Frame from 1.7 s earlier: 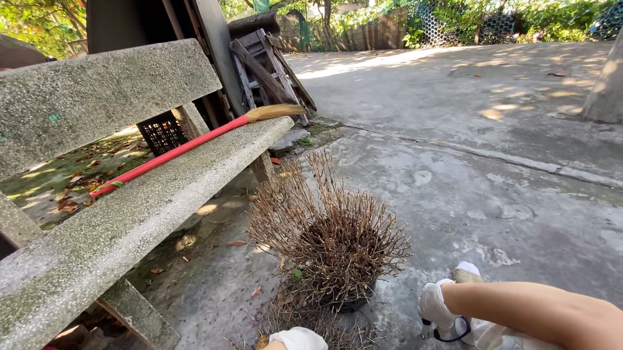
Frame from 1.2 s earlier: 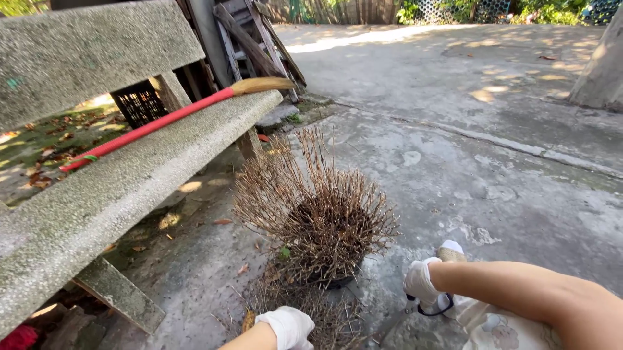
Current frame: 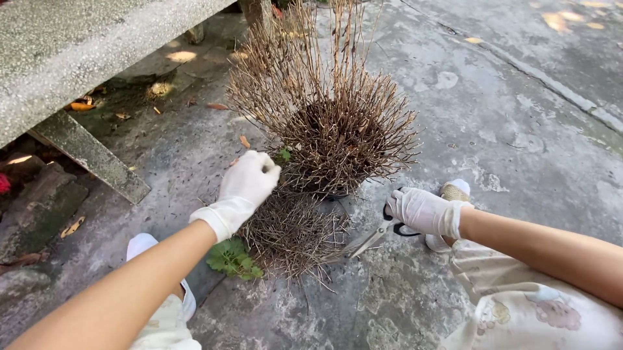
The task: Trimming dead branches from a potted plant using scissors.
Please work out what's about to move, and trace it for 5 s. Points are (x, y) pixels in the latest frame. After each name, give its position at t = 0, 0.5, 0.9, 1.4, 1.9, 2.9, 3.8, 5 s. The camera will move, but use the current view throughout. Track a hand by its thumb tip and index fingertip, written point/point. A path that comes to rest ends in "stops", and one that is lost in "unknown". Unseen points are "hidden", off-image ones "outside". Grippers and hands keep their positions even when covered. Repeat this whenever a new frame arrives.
dark-handled scissors: (382, 231) (352, 183) (330, 180) (319, 179) (306, 180) (346, 193) (352, 189) (360, 185)
left hand: (277, 170)/(270, 175) (260, 137)/(256, 134) (264, 122)/(256, 113) (255, 129)/(251, 127) (265, 137)/(258, 139) (246, 143)/(249, 141) (267, 145)/(274, 152) (289, 147)/(298, 152)
right hand: (405, 212)/(393, 200) (355, 187)/(361, 213) (331, 169)/(333, 201) (318, 175)/(325, 198) (303, 180)/(313, 200) (343, 209)/(359, 219) (351, 218)/(361, 203) (366, 202)/(362, 198)

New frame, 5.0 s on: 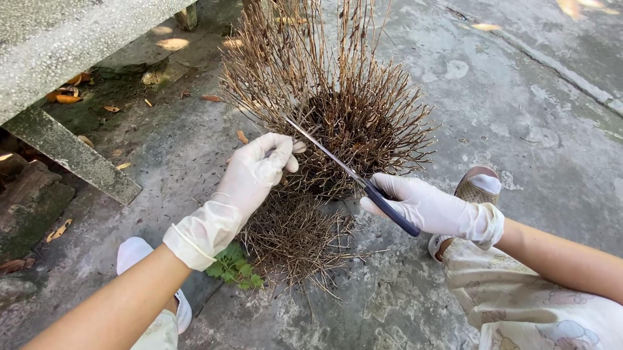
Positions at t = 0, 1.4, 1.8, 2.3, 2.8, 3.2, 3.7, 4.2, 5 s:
dark-handled scissors: (366, 185) (353, 199) (317, 200) (303, 186) (299, 180) (313, 186) (351, 186) (364, 187) (361, 192)
left hand: (290, 144)/(300, 149) (266, 184)/(261, 181) (249, 125)/(245, 123) (260, 139)/(261, 139) (258, 140)/(260, 141) (236, 144)/(240, 147) (289, 207)/(289, 195) (262, 266)/(283, 251) (285, 184)/(283, 188)
right hand: (372, 203)/(368, 198) (357, 207)/(360, 230) (323, 190)/(324, 226) (302, 181)/(307, 206) (295, 186)/(306, 201) (308, 196)/(327, 210) (352, 205)/(371, 220) (366, 207)/(379, 219) (363, 213)/(370, 221)

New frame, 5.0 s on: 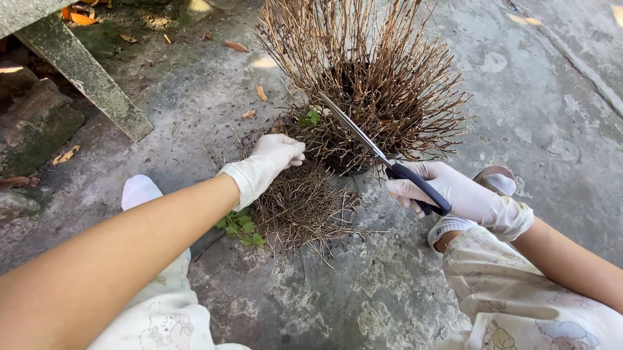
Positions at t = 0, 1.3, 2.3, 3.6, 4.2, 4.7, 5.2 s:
dark-handled scissors: (391, 166) (416, 146) (471, 124) (385, 166) (364, 213) (351, 242) (365, 229)
tan mesh slipper: hidden hidden hidden hidden hidden (166, 338) (224, 284)
left hand: (303, 145)/(301, 149) (339, 111)/(336, 114) (210, 263)/(204, 239) unknown
right hand: (390, 188)/(394, 197) (412, 163)/(415, 182) (465, 132)/(455, 151) (398, 185)/(412, 185) unknown

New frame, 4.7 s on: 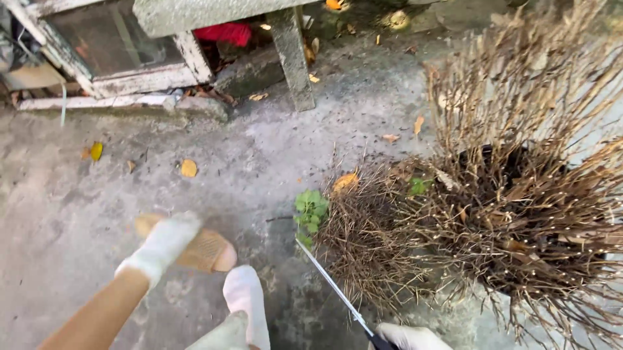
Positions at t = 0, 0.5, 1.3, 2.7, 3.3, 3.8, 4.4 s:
dark-handled scissors: (352, 311) (366, 313) (408, 299) (562, 318) (411, 189) (410, 191) (423, 206)
tan mesh slipper: (193, 247) (251, 248) (266, 254) stops
left hand: (189, 231)/(192, 228) (260, 251)/(252, 235) unknown
right hand: (381, 347)/(372, 343) (378, 348)/outside (406, 343)/(405, 343) outside (421, 197)/(399, 216) (402, 196)/(404, 218) (430, 208)/(413, 232)

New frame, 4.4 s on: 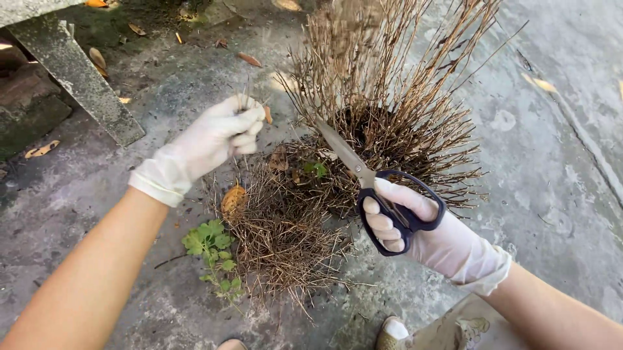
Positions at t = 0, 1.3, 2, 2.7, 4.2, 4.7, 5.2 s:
dark-handled scissors: (372, 185) (363, 172) (346, 158) (346, 168) (336, 166) (317, 155) (313, 157)
bunch of dry twigs: hidden (301, 65) (302, 86) (292, 87) (278, 78) (281, 83) (301, 85)
left hand: (250, 105)/(250, 111) (320, 91)/(310, 80) (325, 115)/(310, 103) (311, 107)/(307, 115) (294, 97)/(288, 91) (294, 102)/(290, 91) (308, 103)/(299, 89)
right hand: (379, 183)/(376, 212) (398, 153)/(352, 204) (353, 147)/(346, 180) (354, 160)/(344, 191) (364, 144)/(326, 194) (343, 132)/(306, 178) (325, 138)/(298, 177)

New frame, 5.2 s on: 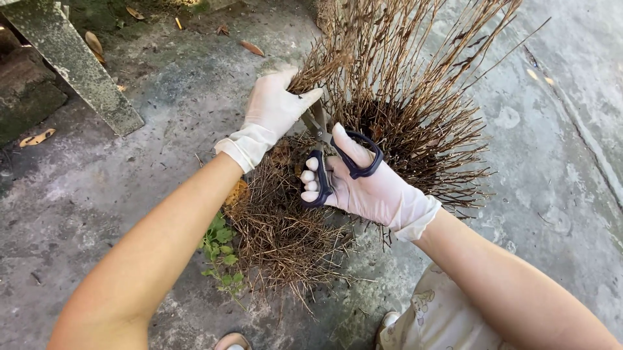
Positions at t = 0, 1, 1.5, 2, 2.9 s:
dark-handled scissors: (327, 146) (386, 168) (425, 161) (400, 188) (404, 164)
bunch of dry twigs: (313, 72) (259, 78) hidden hidden hidden
left hand: (320, 91)/(311, 77) (278, 117)/(268, 122) (264, 217)/(260, 166) (321, 101)/(316, 93) (360, 79)/(352, 52)
right hand: (339, 127)/(311, 166) (379, 174)/(381, 199) (428, 156)/(423, 188) (416, 182)/(410, 229) (437, 148)/(387, 193)

